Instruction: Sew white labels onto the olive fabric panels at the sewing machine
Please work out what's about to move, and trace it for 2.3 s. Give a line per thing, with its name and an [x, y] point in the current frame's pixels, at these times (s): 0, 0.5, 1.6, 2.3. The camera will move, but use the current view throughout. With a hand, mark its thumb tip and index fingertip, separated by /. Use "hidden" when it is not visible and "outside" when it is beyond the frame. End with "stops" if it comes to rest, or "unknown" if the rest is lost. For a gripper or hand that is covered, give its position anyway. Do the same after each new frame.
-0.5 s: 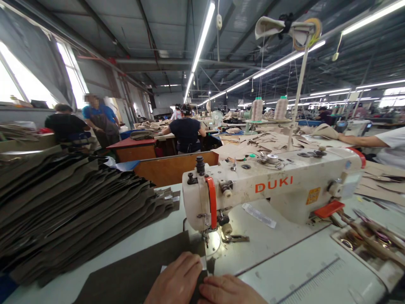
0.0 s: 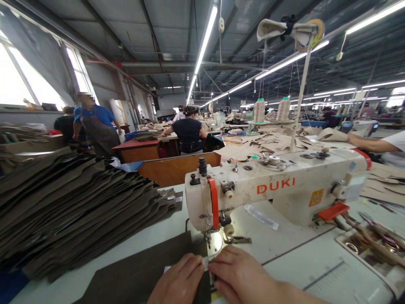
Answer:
olive fabric panel: [149, 273] [147, 273] [156, 261] [157, 259]
white label: [204, 263] [169, 270] [177, 255] [178, 254]
right hand: [214, 290]/[210, 282] [210, 272]/[209, 271] [215, 259]/[214, 260] [215, 260]/[214, 259]

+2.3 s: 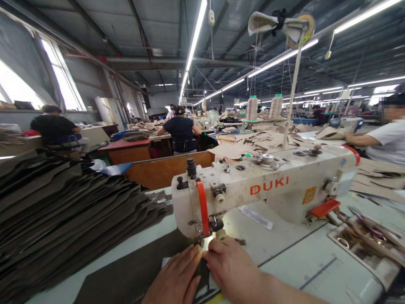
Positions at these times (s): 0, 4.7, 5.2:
right hand: [208, 266]/[207, 265] [264, 219]/[262, 224] [266, 218]/[264, 224]

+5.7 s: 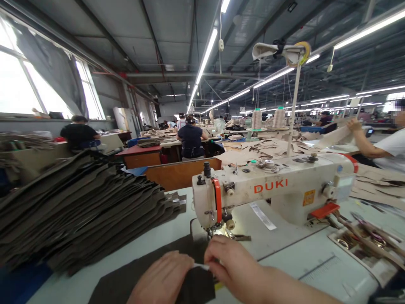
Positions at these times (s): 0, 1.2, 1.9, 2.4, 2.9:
olive fabric panel: hidden [154, 269] [155, 268] [157, 264] [162, 259]
white label: [200, 266] [208, 262] [207, 262] [178, 261] [182, 257]
right hand: [210, 267]/[208, 274] outside/[203, 299] [217, 280]/[214, 274] [214, 266]/[213, 264] [219, 259]/[218, 263]

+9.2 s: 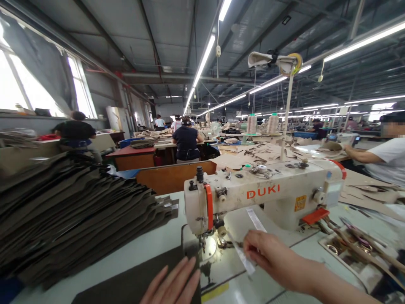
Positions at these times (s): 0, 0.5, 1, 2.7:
white label: [244, 258] [176, 277] [190, 277] hidden
right hand: [249, 251]/[249, 261] [201, 301]/[197, 294] outside unknown

